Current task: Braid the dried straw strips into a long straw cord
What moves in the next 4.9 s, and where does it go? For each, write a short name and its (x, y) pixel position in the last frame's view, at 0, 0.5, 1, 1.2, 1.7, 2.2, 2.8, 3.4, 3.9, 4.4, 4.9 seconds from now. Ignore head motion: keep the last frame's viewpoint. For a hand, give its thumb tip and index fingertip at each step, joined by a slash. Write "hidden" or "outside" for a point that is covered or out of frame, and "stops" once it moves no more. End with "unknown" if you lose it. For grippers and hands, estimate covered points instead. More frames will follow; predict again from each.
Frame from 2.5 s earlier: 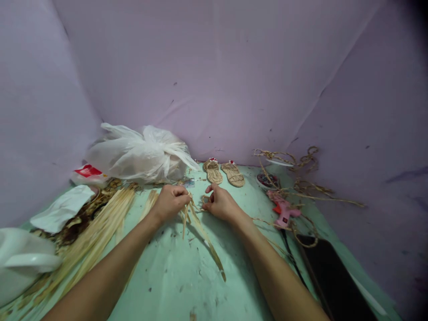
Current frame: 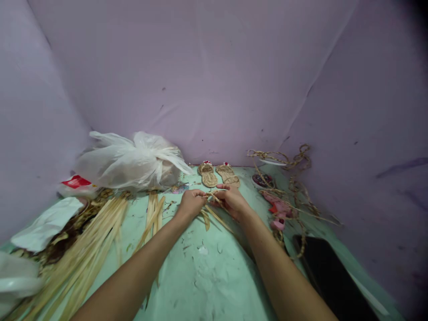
braided straw cord with loose ends: (209, 196) (212, 193) (209, 200) (210, 202) (211, 205) (211, 205) (209, 201) stops
right hand: (215, 196)/(218, 186) (218, 188)/(216, 189) (213, 192)/(210, 192) (213, 193)/(211, 191) (220, 215)/(216, 219) (229, 235)/(227, 242) (216, 203)/(215, 204) (210, 208)/(207, 205) (209, 204)/(208, 207) (213, 209)/(209, 209) (211, 205)/(211, 208)

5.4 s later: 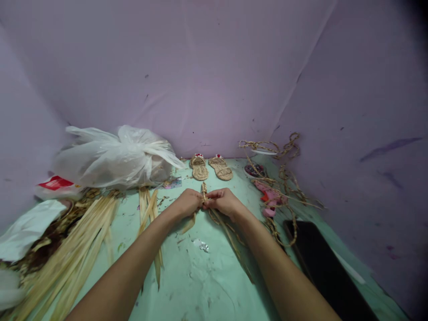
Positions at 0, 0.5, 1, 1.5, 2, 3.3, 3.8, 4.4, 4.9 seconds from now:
left hand: (202, 206)/(203, 208) (204, 203)/(204, 206) (204, 197)/(202, 204) (200, 201)/(198, 202) unknown
right hand: (204, 205)/(201, 202) (203, 203)/(200, 203) (206, 201)/(207, 200) (204, 203)/(204, 203) (196, 223)/(191, 222) (209, 201)/(206, 205) (205, 202)/(207, 205) (202, 203)/(203, 207) (203, 226)/(199, 224)

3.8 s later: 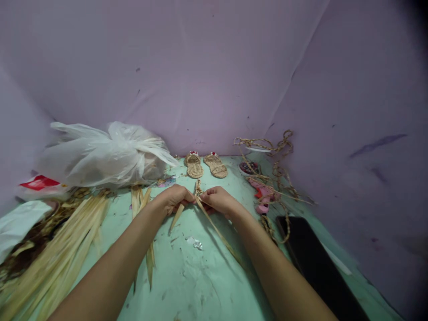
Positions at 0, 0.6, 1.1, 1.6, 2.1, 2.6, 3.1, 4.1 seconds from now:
right hand: (199, 200)/(200, 203) (195, 201)/(196, 205) (195, 224)/(192, 223) (195, 202)/(193, 205) (197, 203)/(194, 205) (197, 201)/(198, 203) (198, 204)/(197, 204) (195, 223)/(196, 223)

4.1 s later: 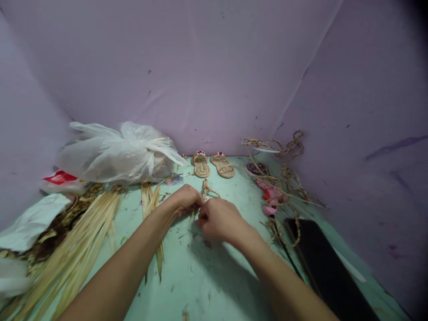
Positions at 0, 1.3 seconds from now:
right hand: (203, 221)/(204, 221) (208, 208)/(207, 206)

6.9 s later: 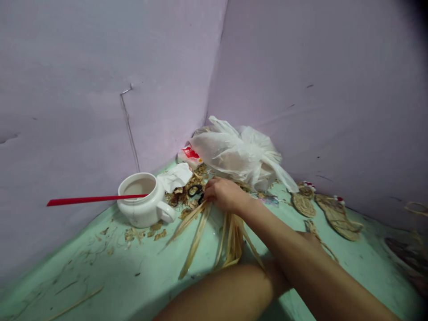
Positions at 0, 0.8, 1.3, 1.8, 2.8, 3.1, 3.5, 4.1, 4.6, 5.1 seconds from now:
braided straw cord with loose ends: hidden hidden (314, 233) (320, 234) (320, 237) (318, 237) (319, 237) (326, 240) (320, 237) (314, 236)
pale dried straw strip: (231, 223) (315, 221) (384, 308) (320, 252) (333, 298) outside (335, 315) outside outside (331, 315)
right hand: (213, 197)/(204, 197) (290, 185)/(282, 180) (353, 255)/(343, 250) (314, 245)/(304, 243) (310, 244)/(307, 246) (312, 249)/(309, 250) (314, 249)/(312, 251) (319, 257)/(318, 255) (312, 252)/(311, 255) unknown

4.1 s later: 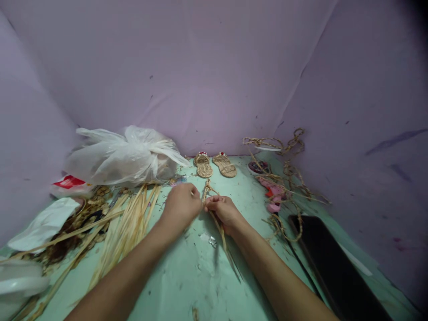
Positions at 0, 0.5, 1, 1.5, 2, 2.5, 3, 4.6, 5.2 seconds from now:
pale dried straw strip: (225, 245) (228, 244) (218, 244) (206, 243) (204, 248) (184, 236) (183, 237) (184, 231) hidden
left hand: (204, 206)/(203, 205) (204, 207)/(200, 210) (201, 209)/(198, 215) (205, 206)/(194, 214) (200, 216)/(195, 216) (204, 209)/(200, 211) (203, 210)/(196, 213) (202, 197)/(201, 199) (203, 212)/(202, 216)

